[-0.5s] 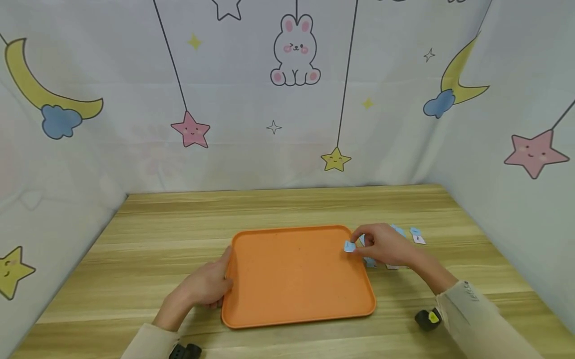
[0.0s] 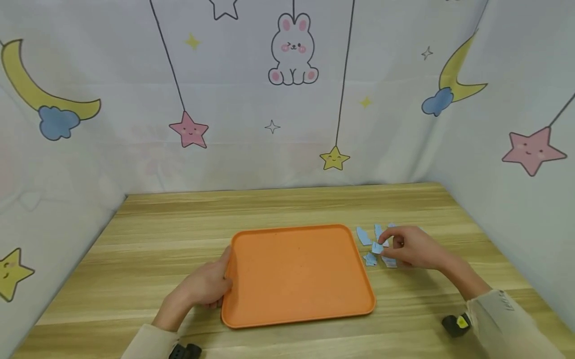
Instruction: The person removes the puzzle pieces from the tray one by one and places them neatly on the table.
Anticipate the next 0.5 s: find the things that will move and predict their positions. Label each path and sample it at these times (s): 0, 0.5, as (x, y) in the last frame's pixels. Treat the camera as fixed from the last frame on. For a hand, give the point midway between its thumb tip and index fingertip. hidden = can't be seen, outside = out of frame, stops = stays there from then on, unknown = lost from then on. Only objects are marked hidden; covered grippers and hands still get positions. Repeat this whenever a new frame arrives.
small light blue puzzle piece: (377, 248) (403, 252)
right hand: (373, 249) (397, 253)

